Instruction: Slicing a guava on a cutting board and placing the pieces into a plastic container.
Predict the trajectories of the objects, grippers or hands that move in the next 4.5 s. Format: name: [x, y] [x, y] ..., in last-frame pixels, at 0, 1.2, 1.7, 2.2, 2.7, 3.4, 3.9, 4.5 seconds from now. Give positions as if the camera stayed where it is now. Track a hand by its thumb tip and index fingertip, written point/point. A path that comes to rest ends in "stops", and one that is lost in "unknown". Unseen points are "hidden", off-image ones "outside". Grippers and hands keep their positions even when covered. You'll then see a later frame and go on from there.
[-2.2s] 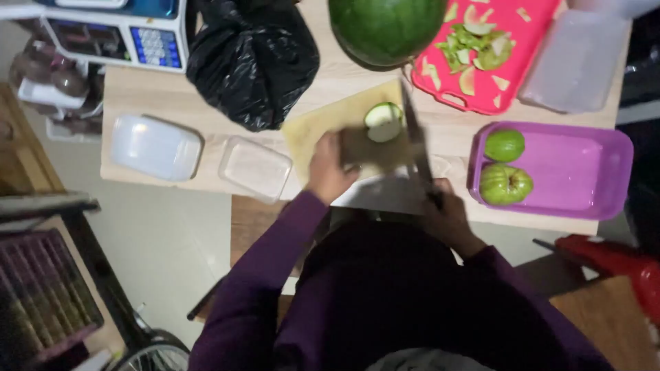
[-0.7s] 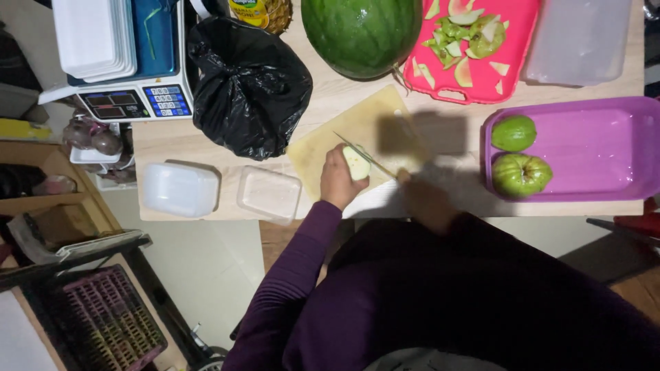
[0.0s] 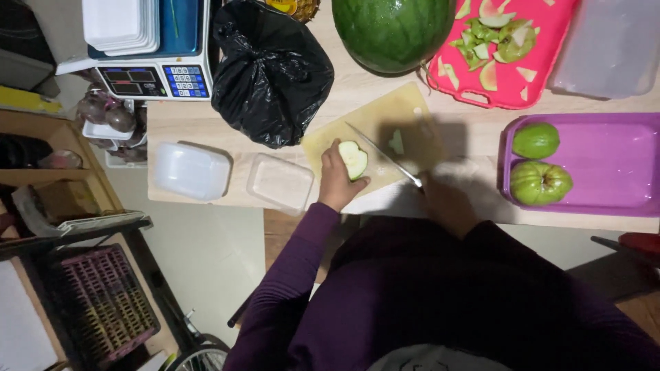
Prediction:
large kitchen knife: [394, 163] [374, 163] [449, 166] [485, 175] [562, 157] [433, 164] [409, 163] [402, 157]
small guava half: [353, 160] [348, 158] [337, 155] [337, 155] [337, 155] [350, 152] [387, 154] [387, 151]
guava trimmings: [396, 142] [396, 142] [396, 142] [401, 140] [476, 60] [481, 43] stops
left hand: [368, 181]/[336, 139] [362, 178]/[336, 141] [375, 128]/[376, 125] [408, 149]/[394, 136] [494, 70]/[468, 68] [342, 159]/[335, 157] [370, 152]/[367, 148] [380, 152]/[370, 146]
right hand: [416, 191]/[422, 184] [397, 189]/[402, 179] [453, 213]/[467, 208] [483, 225]/[499, 227] [555, 208]/[572, 213] [465, 199]/[475, 192] [445, 191]/[452, 187] [437, 187]/[439, 183]

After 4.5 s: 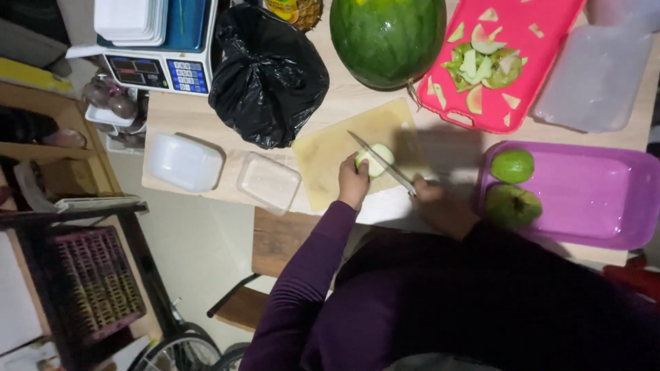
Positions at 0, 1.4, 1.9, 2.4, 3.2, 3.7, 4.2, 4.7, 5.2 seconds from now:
large kitchen knife: [388, 167] [377, 174] [370, 174] [368, 172] [376, 168] [368, 183] [362, 176] [376, 173] [435, 172]
small guava half: [374, 160] [355, 170] [356, 168] [354, 168] [345, 172] [346, 171] [347, 170] [342, 173] [352, 165]
left hand: [368, 160]/[361, 153] [365, 181]/[342, 169] [366, 181]/[345, 173] [363, 179]/[343, 172] [346, 184]/[331, 164] [343, 181]/[333, 169] [344, 183]/[339, 174] [356, 191]/[328, 158] [360, 177]/[347, 157]
right hand: [418, 199]/[421, 196] [404, 203]/[412, 192] [403, 202]/[402, 195] [398, 181]/[401, 185] [398, 196]/[410, 195] [395, 205]/[406, 203] [392, 195]/[395, 194] [397, 201]/[406, 189] [442, 215]/[454, 210]

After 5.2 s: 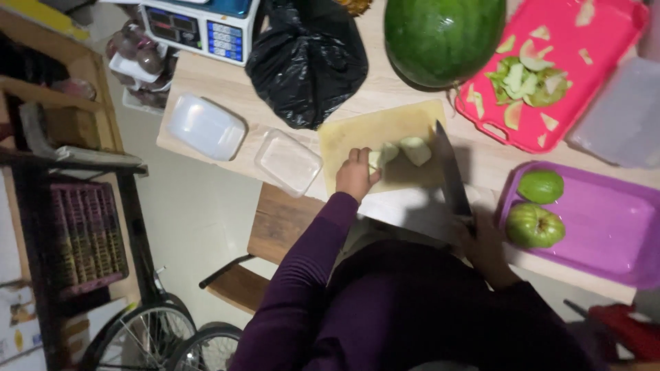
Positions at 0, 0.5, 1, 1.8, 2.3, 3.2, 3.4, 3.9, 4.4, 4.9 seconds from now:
large kitchen knife: [455, 180] [475, 182] [491, 190] [450, 181] [417, 185] [409, 173] [408, 170] [402, 176] [390, 171] [398, 166]
small guava half: [373, 160] [285, 147] [281, 152] stops
guava quarter: [416, 150] [416, 150] [416, 150] [416, 150] [385, 164] [392, 161] [388, 161] [380, 162] [376, 167] [319, 164]
small guava wedge: [390, 151] [390, 151] [394, 149] [290, 172] stops
left hand: [379, 173]/[369, 152] [301, 156]/[272, 137] [389, 157]/[390, 144] [417, 152]/[424, 126] [397, 174]/[374, 162] [397, 178]/[383, 158] [389, 177]/[379, 157] [377, 176]/[370, 163] [377, 176]/[370, 163] [324, 168]/[309, 159]
right hand: [455, 223]/[468, 220] [469, 226]/[480, 228] [473, 232]/[483, 240] [452, 222]/[458, 225] [438, 220]/[446, 214] [427, 206]/[433, 199] [427, 204]/[432, 201] [426, 206]/[433, 203] [414, 199]/[420, 197] [411, 204]/[423, 197]

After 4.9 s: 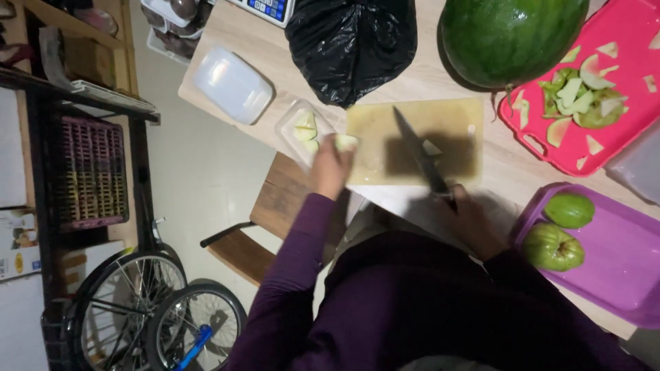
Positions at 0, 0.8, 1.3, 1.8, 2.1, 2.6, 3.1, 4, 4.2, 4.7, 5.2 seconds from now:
large kitchen knife: [425, 160] [520, 196] [508, 186] [478, 190] [480, 190] [473, 190] [473, 193] [467, 192] [477, 199] [619, 277] outside
guava quarter: [345, 143] [328, 147] stops
small guava chunk: [431, 149] [431, 139] [322, 140] hidden hidden hidden hidden hidden hidden hidden hidden
left hand: [350, 149]/[336, 137] [432, 162]/[433, 153] [328, 144]/[322, 136] [287, 125]/[287, 125] [283, 118]/[277, 113] [312, 142]/[306, 139] [309, 144]/[300, 139] [320, 133]/[317, 134] [318, 112]/[319, 114] [571, 149]/[604, 73] [565, 233]/[564, 204]
right hand: [431, 201]/[444, 197] [498, 238]/[506, 250] [492, 236]/[495, 240] [470, 236]/[475, 243] [470, 236]/[476, 242] [464, 237]/[472, 242] [465, 240]/[472, 247] [455, 238]/[459, 243] [463, 245]/[469, 249] [544, 299]/[557, 299] [639, 333]/[643, 339]

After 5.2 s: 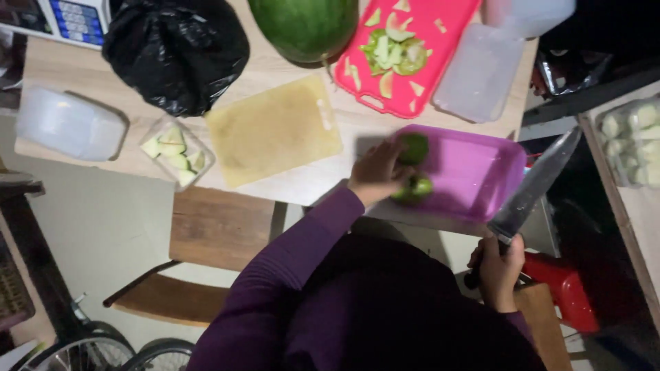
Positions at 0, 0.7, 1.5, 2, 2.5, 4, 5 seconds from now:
large kitchen knife: [528, 196] [538, 182] [528, 166] [509, 153] [409, 150] [302, 152] [318, 155]
large bumpy green guava: [415, 188] [420, 178] [311, 148] [309, 157] [298, 149] [302, 150] [285, 165]
left hand: [412, 172]/[407, 148] [433, 200]/[406, 161] [312, 145]/[307, 136] [289, 158]/[312, 150] [300, 151]/[277, 138] [297, 160]/[277, 149] [301, 187]/[259, 160]
right hand: [491, 233]/[494, 237] [510, 229]/[513, 230] [503, 214]/[508, 218] [492, 200]/[493, 196] [416, 198]/[423, 191] [340, 176]/[323, 161] [340, 181]/[348, 173]

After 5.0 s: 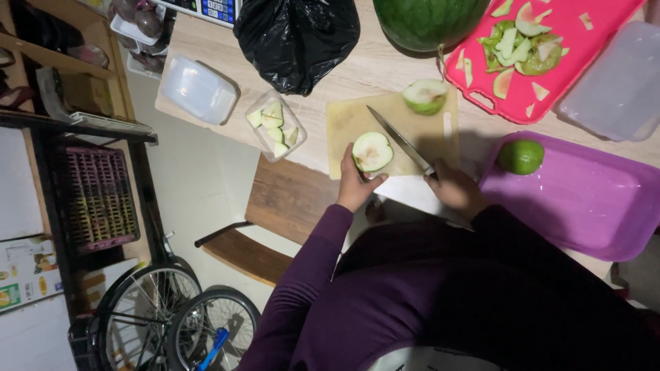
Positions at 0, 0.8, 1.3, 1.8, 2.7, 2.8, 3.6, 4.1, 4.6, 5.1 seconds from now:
large kitchen knife: [406, 147] [406, 156] [400, 163] [402, 165] [389, 155] [386, 152] [401, 155] [406, 158] [398, 167] [415, 156]
large bumpy green guava: [372, 153] [371, 153] [373, 153] [372, 151] [372, 149] [371, 148] [362, 155] [351, 160] [349, 159] [363, 157]
left hand: [385, 176]/[348, 144] [378, 176]/[353, 133] [378, 173]/[351, 135] [371, 170]/[353, 140] [373, 170]/[352, 143] [370, 169]/[351, 142] [375, 172]/[347, 137] [378, 178]/[326, 147] [366, 174]/[331, 148] [376, 172]/[347, 140]
right hand: [425, 178]/[434, 171] [420, 191]/[434, 179] [419, 197]/[431, 186] [421, 196]/[430, 187] [415, 186]/[421, 173] [410, 181]/[416, 175] [419, 191]/[428, 178] [421, 198]/[434, 185] [417, 202]/[425, 190] [427, 192]/[438, 184]

